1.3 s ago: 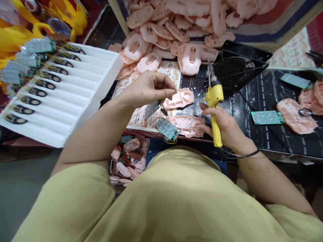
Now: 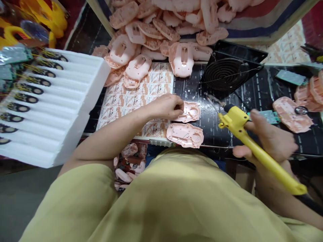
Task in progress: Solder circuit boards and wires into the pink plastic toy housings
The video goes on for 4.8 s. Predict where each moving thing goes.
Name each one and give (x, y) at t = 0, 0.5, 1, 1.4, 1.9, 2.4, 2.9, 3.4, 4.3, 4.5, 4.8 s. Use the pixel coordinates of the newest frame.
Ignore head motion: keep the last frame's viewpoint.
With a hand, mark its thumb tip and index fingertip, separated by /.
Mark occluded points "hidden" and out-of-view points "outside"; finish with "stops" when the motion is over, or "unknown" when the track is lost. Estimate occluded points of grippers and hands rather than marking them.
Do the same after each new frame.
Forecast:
yellow soldering gun: (245, 134) (230, 131) (229, 124) (232, 125) (237, 128) (229, 132) (246, 129) (225, 124) (221, 117) (280, 143) outside
pink toy housing half: (188, 112) (188, 112) (188, 112) (188, 112) (188, 112) (188, 112) (188, 112) (188, 112) (197, 114) (248, 122) (312, 117)
green circuit board with wires: hidden hidden hidden hidden hidden hidden hidden (164, 108) (179, 100) (220, 100) (283, 101)
left hand: (179, 113)/(180, 114) (179, 109)/(180, 110) (179, 110)/(180, 111) (178, 109)/(180, 111) (180, 109)/(182, 109) (179, 112)/(180, 112) (179, 112)/(180, 112) (172, 100)/(174, 90) (148, 123)/(154, 110) (150, 138)/(158, 122) (156, 144)/(164, 126)
right hand: (226, 145)/(245, 118) (221, 134)/(231, 125) (218, 133)/(225, 128) (224, 131)/(230, 127) (228, 132)/(244, 114) (220, 136)/(228, 133) (230, 132)/(236, 129) (213, 133)/(211, 125) (209, 127)/(207, 125) (247, 141)/(251, 139) (302, 135)/(309, 131)

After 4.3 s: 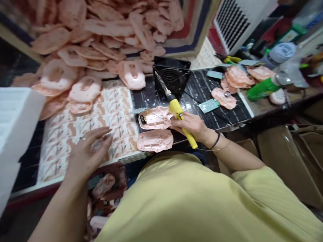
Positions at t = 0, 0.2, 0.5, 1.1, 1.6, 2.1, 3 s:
yellow soldering gun: (179, 116) (219, 121) (252, 104) (238, 131) (203, 135) (184, 117) (196, 112)
pink toy housing half: (156, 118) (193, 113) (231, 98) (224, 104) hidden hidden (233, 95)
pink toy housing half: (155, 141) (155, 141) (155, 141) (155, 141) (95, 203) (113, 216) hidden
green circuit board with wires: (137, 111) (172, 103) (213, 93) (211, 94) hidden hidden (215, 84)
green circuit board with wires: (134, 158) (134, 158) (134, 158) (140, 156) (67, 219) (103, 218) hidden
left hand: (114, 143)/(116, 128) (120, 158)/(123, 138) (130, 162)/(132, 140) (139, 156)/(141, 148) (67, 226)/(75, 209) (105, 215)/(102, 199) (154, 74)/(156, 59)
right hand: (174, 127)/(171, 126) (203, 127)/(202, 125) (233, 112)/(235, 108) (223, 119)/(230, 111) (186, 125)/(184, 121) (176, 124)/(176, 124) (184, 118)/(184, 116)

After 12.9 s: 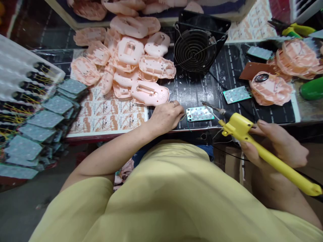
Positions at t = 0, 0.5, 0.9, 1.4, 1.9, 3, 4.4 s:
yellow soldering gun: (250, 138) (232, 140) (228, 140) (228, 141) (225, 141) (241, 139) (225, 142)
right hand: (237, 138)/(257, 124) (223, 144)/(230, 141) (218, 143)/(224, 142) (221, 145)/(224, 143) (217, 146)/(220, 144) (229, 141)/(246, 131) (217, 147)/(222, 145)

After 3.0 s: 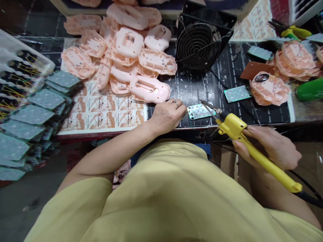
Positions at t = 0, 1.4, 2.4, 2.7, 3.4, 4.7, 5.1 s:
yellow soldering gun: (243, 138) (226, 141) hidden hidden (223, 104) (237, 102) (235, 99)
left hand: (183, 110)/(180, 111) (186, 111)/(182, 113) (184, 111)/(182, 112) (184, 110)/(181, 112) (184, 110)/(182, 112) (188, 114)/(192, 103) (196, 119)/(191, 116)
right hand: (230, 140)/(250, 130) (218, 145)/(224, 143) unknown

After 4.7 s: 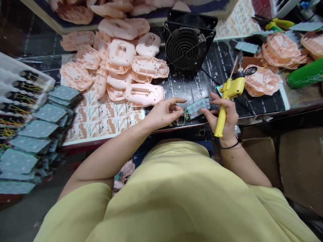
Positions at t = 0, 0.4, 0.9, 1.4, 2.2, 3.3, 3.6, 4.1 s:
left hand: (184, 113)/(187, 103) (191, 117)/(187, 115) (188, 116)/(184, 116) (187, 115)/(186, 116) (188, 111)/(184, 117) (189, 114)/(185, 116) (185, 115)/(186, 116) (184, 117)/(188, 115)

